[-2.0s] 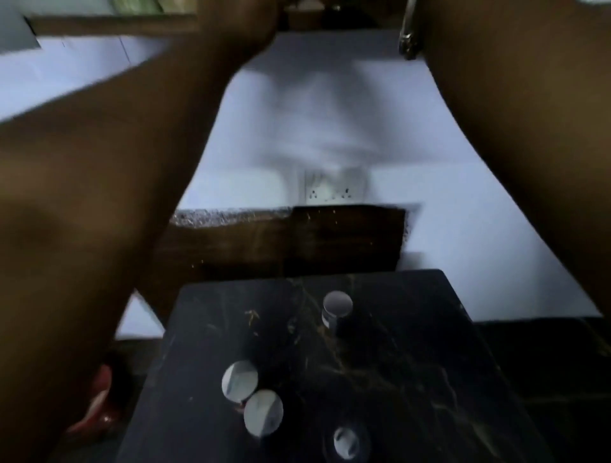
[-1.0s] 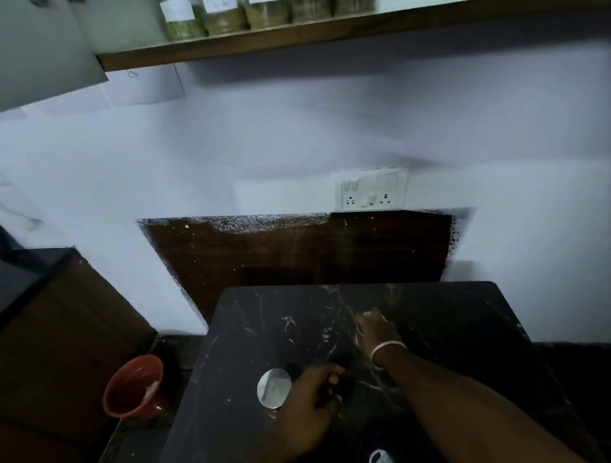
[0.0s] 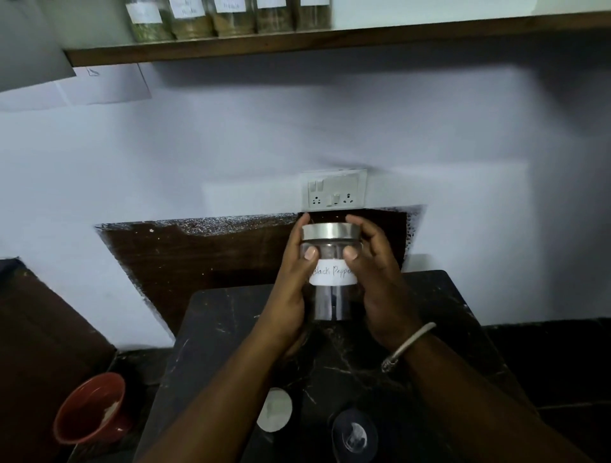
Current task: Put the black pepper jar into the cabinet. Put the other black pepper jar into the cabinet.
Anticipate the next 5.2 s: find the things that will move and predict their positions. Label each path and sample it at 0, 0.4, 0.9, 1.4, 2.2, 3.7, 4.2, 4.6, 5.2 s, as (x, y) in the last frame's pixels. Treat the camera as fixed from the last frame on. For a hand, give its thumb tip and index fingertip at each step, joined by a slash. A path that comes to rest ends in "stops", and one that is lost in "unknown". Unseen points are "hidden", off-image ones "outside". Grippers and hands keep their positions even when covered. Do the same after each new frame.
black pepper jar with silver lid: (332, 272) (345, 262) (348, 260) (337, 222) outside hidden hidden hidden hidden
black pepper jar with dark lid: (354, 436) (354, 436) (354, 436) (354, 436) (354, 436) (354, 436) (343, 446) (340, 366) (366, 267)
left hand: (316, 250)/(311, 216) (312, 228)/(328, 202) (313, 225)/(334, 199) (301, 186)/(320, 172) outside/(285, 16) unknown
right hand: (342, 254)/(344, 219) (374, 225)/(363, 195) (379, 223)/(365, 190) (338, 218)/(373, 151) outside (308, 167)/(312, 169) outside/(337, 403) (333, 373)/(340, 323) (407, 228)/(388, 199)

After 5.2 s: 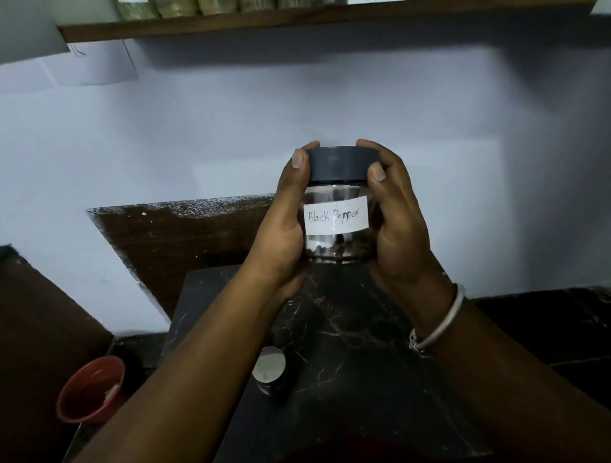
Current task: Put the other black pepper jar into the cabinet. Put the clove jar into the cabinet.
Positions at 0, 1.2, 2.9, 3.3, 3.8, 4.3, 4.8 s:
black pepper jar with dark lid: (339, 205) (336, 164) outside outside outside stops
left hand: (304, 156)/(325, 155) (304, 121)/(333, 135) outside/(301, 7) outside/(301, 4) outside (249, 287)/(257, 281) (245, 362)/(249, 351)
right hand: (370, 170)/(357, 150) (358, 132)/(364, 106) outside outside outside/(386, 1) (268, 328)/(276, 292) (254, 373)/(266, 337)

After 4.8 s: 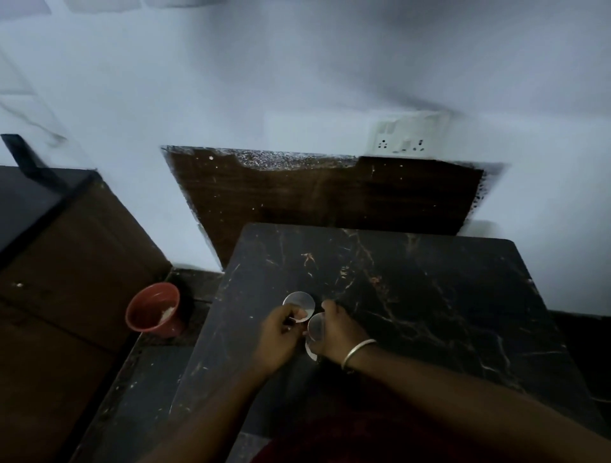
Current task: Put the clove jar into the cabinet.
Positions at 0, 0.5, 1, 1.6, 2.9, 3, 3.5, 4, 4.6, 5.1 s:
cloves jar with silver lid: (316, 336) (389, 243) (470, 186) (504, 170) outside outside outside outside outside outside
left hand: (298, 330)/(305, 321) (390, 181)/(402, 180) (435, 102)/(479, 132) (473, 98)/(512, 130) outside outside outside outside outside (338, 163)/(346, 137)
right hand: (305, 342)/(320, 308) (403, 208)/(395, 178) (527, 94)/(470, 115) (550, 72)/(495, 109) outside outside outside outside outside (342, 157)/(358, 137)

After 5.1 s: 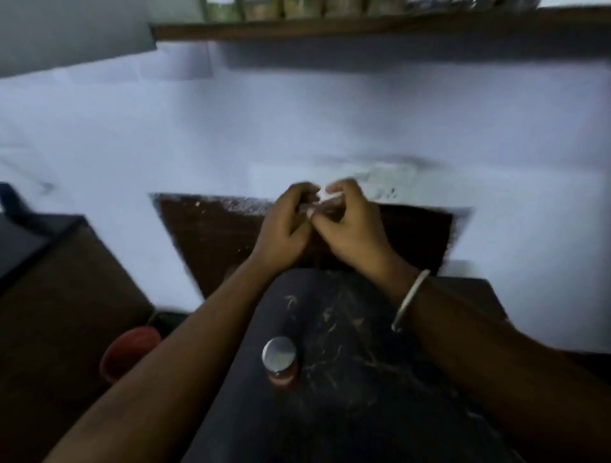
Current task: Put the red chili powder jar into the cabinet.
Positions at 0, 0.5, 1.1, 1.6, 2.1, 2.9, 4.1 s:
red chilli powder jar: (281, 362) (274, 362) (314, 305) (403, 245) (447, 220) outside outside
left hand: (309, 218)/(315, 194) (281, 390)/(269, 341) (325, 284)/(319, 266) (371, 167)/(400, 179) (397, 142)/(421, 168) outside outside
right hand: (311, 213)/(326, 195) (264, 379)/(286, 334) (341, 278)/(340, 273) (441, 169)/(392, 174) (473, 150)/(415, 170) (503, 38)/outside outside

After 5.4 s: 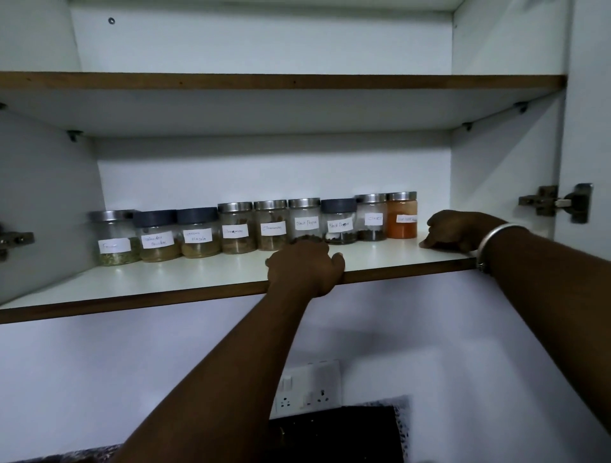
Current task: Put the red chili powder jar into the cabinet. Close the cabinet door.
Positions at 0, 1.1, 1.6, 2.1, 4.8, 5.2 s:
left wooden cabinet door: outside outside outside outside (115, 103) (333, 205)
left hand: (339, 253)/(324, 256) (333, 246)/(319, 258) (312, 240)/(325, 245) (79, 311)/(161, 266) (308, 259)/(282, 201) (320, 242)/(310, 197)
right hand: (417, 240)/(430, 230) (394, 241)/(412, 238) (308, 249)/(330, 255) (106, 360)/(155, 268) (305, 190)/(300, 203) (364, 204)/(368, 177)

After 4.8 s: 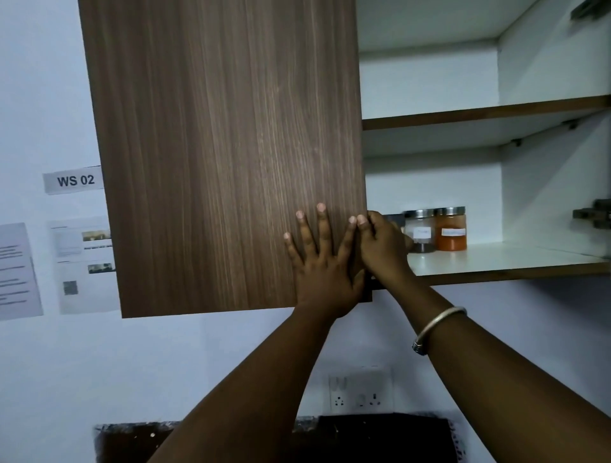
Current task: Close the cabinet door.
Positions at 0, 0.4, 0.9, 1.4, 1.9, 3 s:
left wooden cabinet door: (234, 158) (386, 224) stops
right wooden cabinet door: outside outside outside outside outside (521, 116)
left hand: (363, 266)/(342, 219) (375, 251)/(366, 216) outside outside (367, 355)/(388, 357) (319, 289)/(324, 293)
right hand: (361, 211)/(356, 221) (410, 222)/(413, 200) unknown

